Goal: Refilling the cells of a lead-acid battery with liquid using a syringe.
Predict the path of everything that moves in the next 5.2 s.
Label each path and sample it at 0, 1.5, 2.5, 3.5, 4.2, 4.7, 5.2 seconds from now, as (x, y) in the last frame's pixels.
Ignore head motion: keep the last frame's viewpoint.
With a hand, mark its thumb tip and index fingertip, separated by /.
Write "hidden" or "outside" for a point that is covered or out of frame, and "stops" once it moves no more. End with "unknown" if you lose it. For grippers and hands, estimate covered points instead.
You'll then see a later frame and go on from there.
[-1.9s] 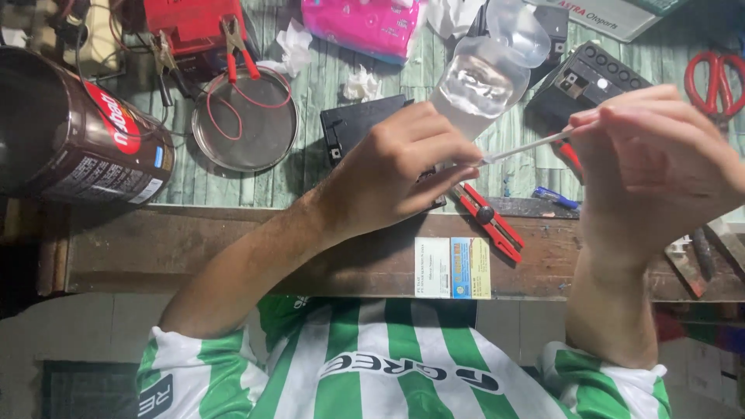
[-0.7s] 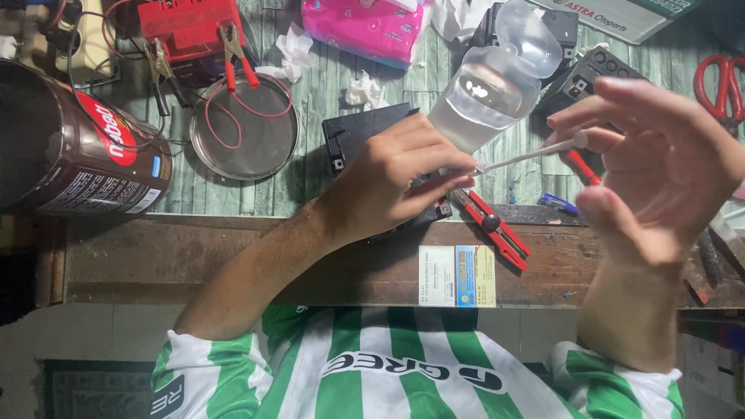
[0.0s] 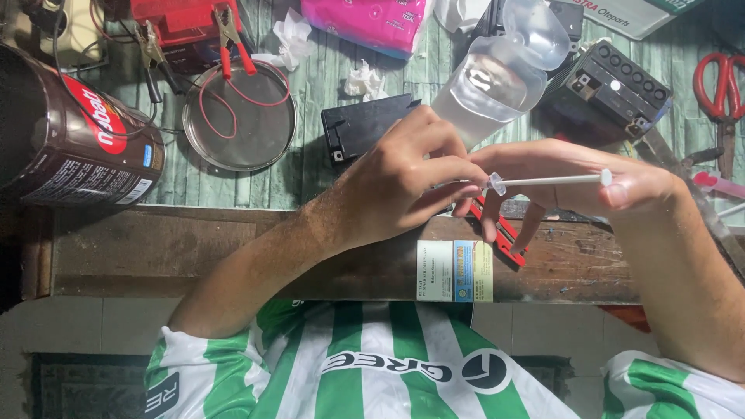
thin syringe with white plunger: (496, 184) (481, 180) (479, 172) (472, 175) (475, 175) (518, 168) (520, 169)
left hand: (479, 191)/(484, 176) (406, 235)/(370, 174) (396, 226)/(370, 173) stops
right hand: (602, 200)/(463, 175) (581, 178)/(471, 183) (573, 169)/(467, 174) (538, 168)/(469, 176) (538, 167)/(471, 175) (600, 160)/(509, 168) (601, 162)/(514, 166)

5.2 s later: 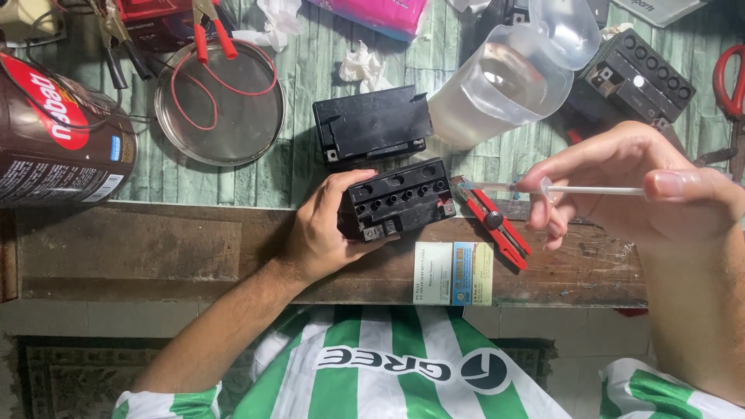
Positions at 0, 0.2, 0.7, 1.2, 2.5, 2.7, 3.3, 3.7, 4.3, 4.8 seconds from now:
thin syringe with white plunger: (544, 189) (534, 187) (527, 188) (539, 200) (464, 191) (458, 193) (443, 194) (439, 195) (675, 197) (599, 132)
small black battery with open cell holes: (399, 199) (399, 199) (399, 200) (399, 200) (399, 200) (399, 201) (399, 201) (399, 200) (406, 213) (406, 213)
left hand: (397, 235)/(366, 174) (396, 234)/(366, 174) (397, 235)/(366, 174) (395, 236)/(366, 175) (394, 237)/(364, 176) (394, 236)/(365, 175) (394, 237)/(365, 176) (394, 237)/(364, 176) (340, 237)/(304, 201) (566, 105)/(655, 101)
right hand: (646, 192)/(534, 181) (632, 188)/(523, 179) (616, 191)/(516, 184) (643, 206)/(526, 194) (528, 180)/(453, 188) (516, 183)/(450, 190) (486, 189)/(442, 191) (472, 194)/(444, 193) outside/(697, 213) (582, 166)/(560, 129)

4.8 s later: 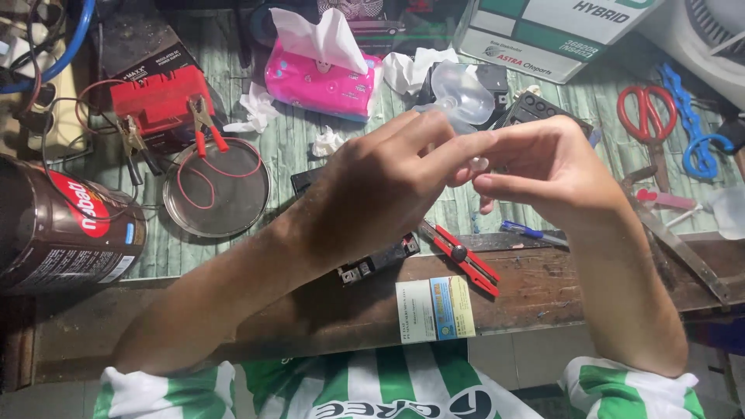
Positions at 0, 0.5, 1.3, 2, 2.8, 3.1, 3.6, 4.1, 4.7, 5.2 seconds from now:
thin syringe with white plunger: (475, 163) hidden hidden (556, 193) (447, 266) (431, 258) (418, 246) (413, 247) (413, 242) (409, 241)
small black battery with open cell holes: (378, 256) (378, 256) (374, 250) (370, 245) stops
left hand: (445, 149)/(490, 139) (458, 147)/(447, 173) (491, 186)/(517, 154) (374, 278)/(331, 233) (362, 274)/(334, 229) (362, 276)/(334, 229) (362, 276)/(334, 228) (364, 277)/(333, 227) (365, 276)/(338, 224) (363, 277)/(343, 224)
right hand: (475, 188)/(458, 166) (449, 181)/(435, 173) (467, 179)/(430, 155) (620, 241)/(555, 183) (538, 302)/(449, 266) (516, 288)/(434, 249) (498, 268)/(413, 244) (490, 266)/(402, 242) (493, 255)/(405, 238) (485, 248)/(400, 240)

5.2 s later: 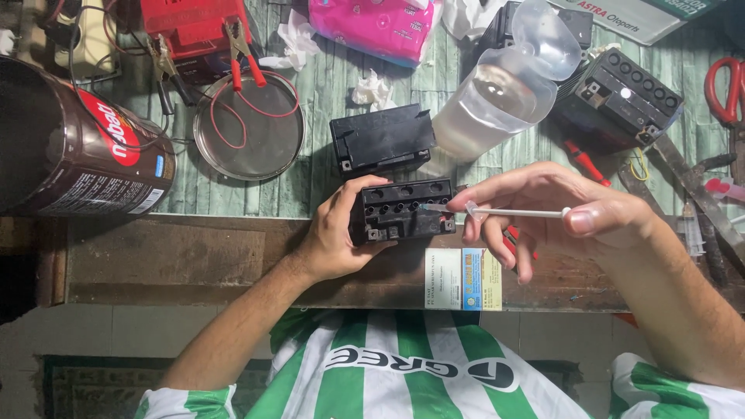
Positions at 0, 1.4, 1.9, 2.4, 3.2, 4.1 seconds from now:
thin syringe with white plunger: (470, 209) (465, 204) (457, 204) (470, 207) (587, 113) hidden
small black battery with open cell holes: (407, 209) (405, 212) (405, 211) (406, 211) (470, 208) (470, 208)
left hand: (398, 241)/(384, 182) (394, 239)/(381, 181) (393, 241)/(380, 181) (393, 244)/(369, 180) (505, 127)/(571, 111) (564, 85)/(580, 121)
right hand: (572, 229)/(455, 207) (540, 215)/(465, 205) (508, 216)/(467, 204) (515, 224)/(477, 213) (652, 148)/(611, 106) (556, 174)/(534, 136)

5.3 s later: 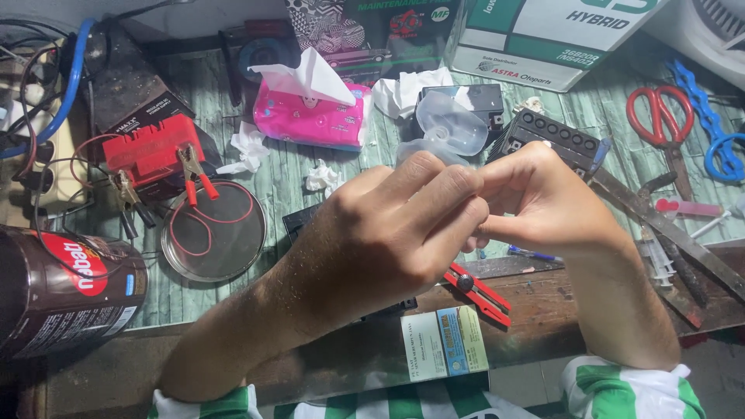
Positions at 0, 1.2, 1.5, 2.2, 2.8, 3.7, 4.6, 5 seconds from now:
thin syringe with white plunger: hidden (501, 193) (542, 187) (426, 328) (398, 314) (379, 302) (380, 300) (382, 297)
small black battery with open cell holes: (393, 307) (393, 307) (393, 307) (325, 301) (332, 296) (339, 294) (346, 293) (349, 292)
left hand: (461, 181)/(446, 225) (363, 355)/(335, 286) (368, 336)/(330, 284) (358, 323)/(325, 272) stops
right hand: (455, 227)/(453, 235) (567, 267)/(476, 182) (613, 193)/(530, 176) (475, 321)/(435, 332) (451, 344)/(402, 314) (429, 326)/(380, 304) (432, 318)/(380, 304) (427, 308)/(379, 301)

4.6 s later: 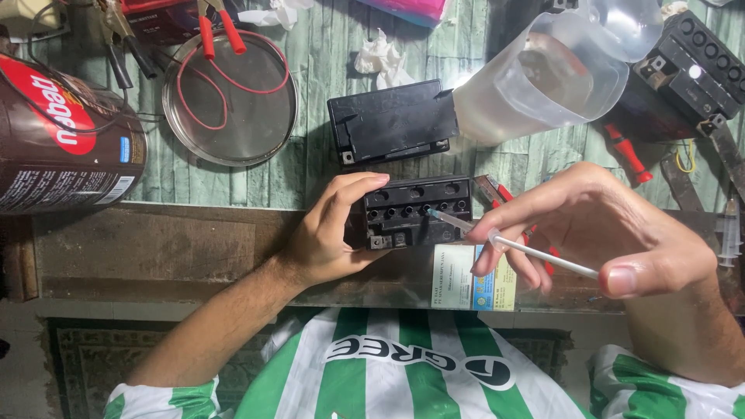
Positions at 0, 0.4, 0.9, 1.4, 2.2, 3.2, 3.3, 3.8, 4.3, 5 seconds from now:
thin syringe with white plunger: (490, 235) (490, 231) (487, 228) (483, 227) (476, 225) (718, 301) outside (664, 132) (637, 112) hidden
small black battery with open cell holes: (417, 212) (417, 212) (416, 211) (416, 212) (416, 212) (439, 217) (439, 217) (439, 217) (439, 217) hidden
left hand: (402, 244)/(379, 180) (401, 243)/(378, 180) (400, 243)/(378, 180) (400, 247)/(379, 182) (399, 248)/(378, 181) (396, 268)/(356, 185) (428, 239)/(397, 195) (619, 163)/outside (638, 142)/(681, 149) (713, 140)/(710, 152)
right hand: (602, 283)/(472, 236) (582, 264)/(473, 233) (567, 259)/(475, 233) (555, 253)/(476, 234) (529, 244)/(482, 238) outside/(733, 352) outside (679, 183)/(622, 146) (604, 189)/(588, 130) (602, 154)/(578, 123)

